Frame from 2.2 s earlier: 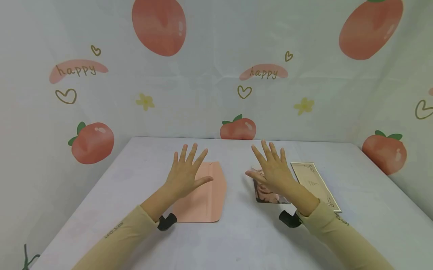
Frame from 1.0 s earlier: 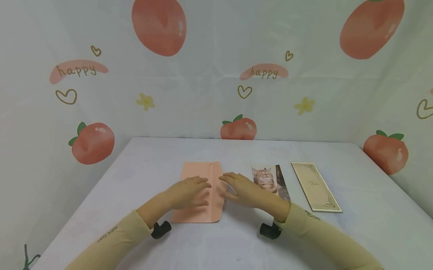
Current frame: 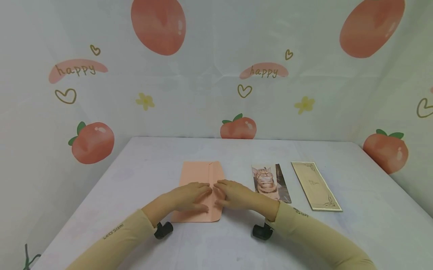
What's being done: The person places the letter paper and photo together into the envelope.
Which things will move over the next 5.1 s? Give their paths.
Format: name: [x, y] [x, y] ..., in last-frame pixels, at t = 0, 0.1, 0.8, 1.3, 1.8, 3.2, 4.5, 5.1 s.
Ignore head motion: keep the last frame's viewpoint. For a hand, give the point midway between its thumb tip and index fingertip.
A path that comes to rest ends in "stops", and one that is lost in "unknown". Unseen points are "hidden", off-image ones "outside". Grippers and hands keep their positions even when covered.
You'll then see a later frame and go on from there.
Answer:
left hand: [207, 201] [207, 201] [209, 201] [205, 204] [203, 209] stops
right hand: [213, 195] [213, 195] [214, 199] [214, 199] [214, 199] [227, 184] [282, 178] [282, 182]

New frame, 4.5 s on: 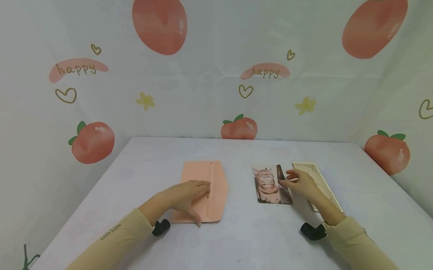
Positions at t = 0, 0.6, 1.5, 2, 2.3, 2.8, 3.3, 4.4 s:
cat photo: [272, 184] [272, 184] [272, 182] [271, 180] [271, 178] [268, 177] [263, 177] [254, 179]
right hand: [283, 179] [283, 183] [285, 180] [283, 176] [283, 174] [280, 172] [275, 172] [266, 173]

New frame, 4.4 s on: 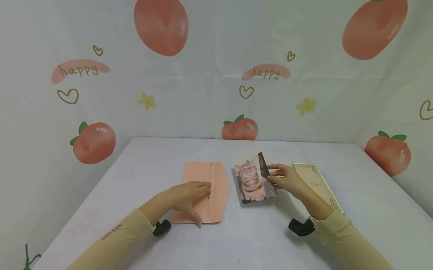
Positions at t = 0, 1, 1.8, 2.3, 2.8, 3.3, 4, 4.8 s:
cat photo: [254, 179] [247, 181] [238, 184] [234, 186] [230, 187] [226, 188] [221, 188] [216, 188]
right hand: [266, 173] [259, 175] [248, 177] [243, 179] [240, 180] [235, 181] [230, 181] [225, 183]

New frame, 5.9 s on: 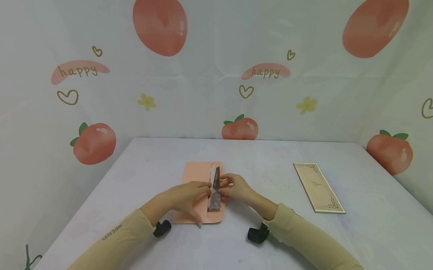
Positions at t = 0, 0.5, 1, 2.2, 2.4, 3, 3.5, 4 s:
right hand: [217, 186] [215, 186] [212, 188] [210, 189] [210, 189] [213, 188] [236, 183] [272, 173]

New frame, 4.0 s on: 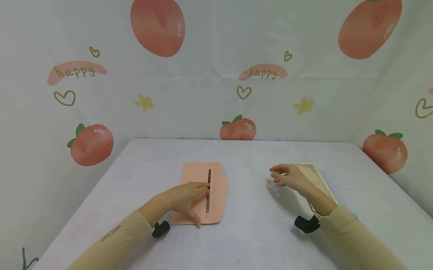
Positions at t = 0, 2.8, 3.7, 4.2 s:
cream letter paper with ornate border: [316, 186] [314, 183] [304, 178] [299, 178]
right hand: [270, 173] [325, 176] [314, 170] [307, 169]

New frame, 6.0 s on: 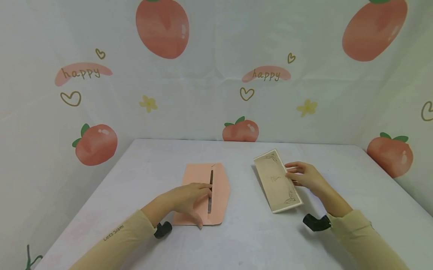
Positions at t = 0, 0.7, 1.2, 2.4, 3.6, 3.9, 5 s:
cream letter paper with ornate border: [277, 181] [267, 179] [259, 181] [245, 184] [236, 188] [234, 190] [228, 190]
right hand: [285, 172] [276, 170] [268, 171] [254, 174] [244, 177] [242, 179] [236, 180]

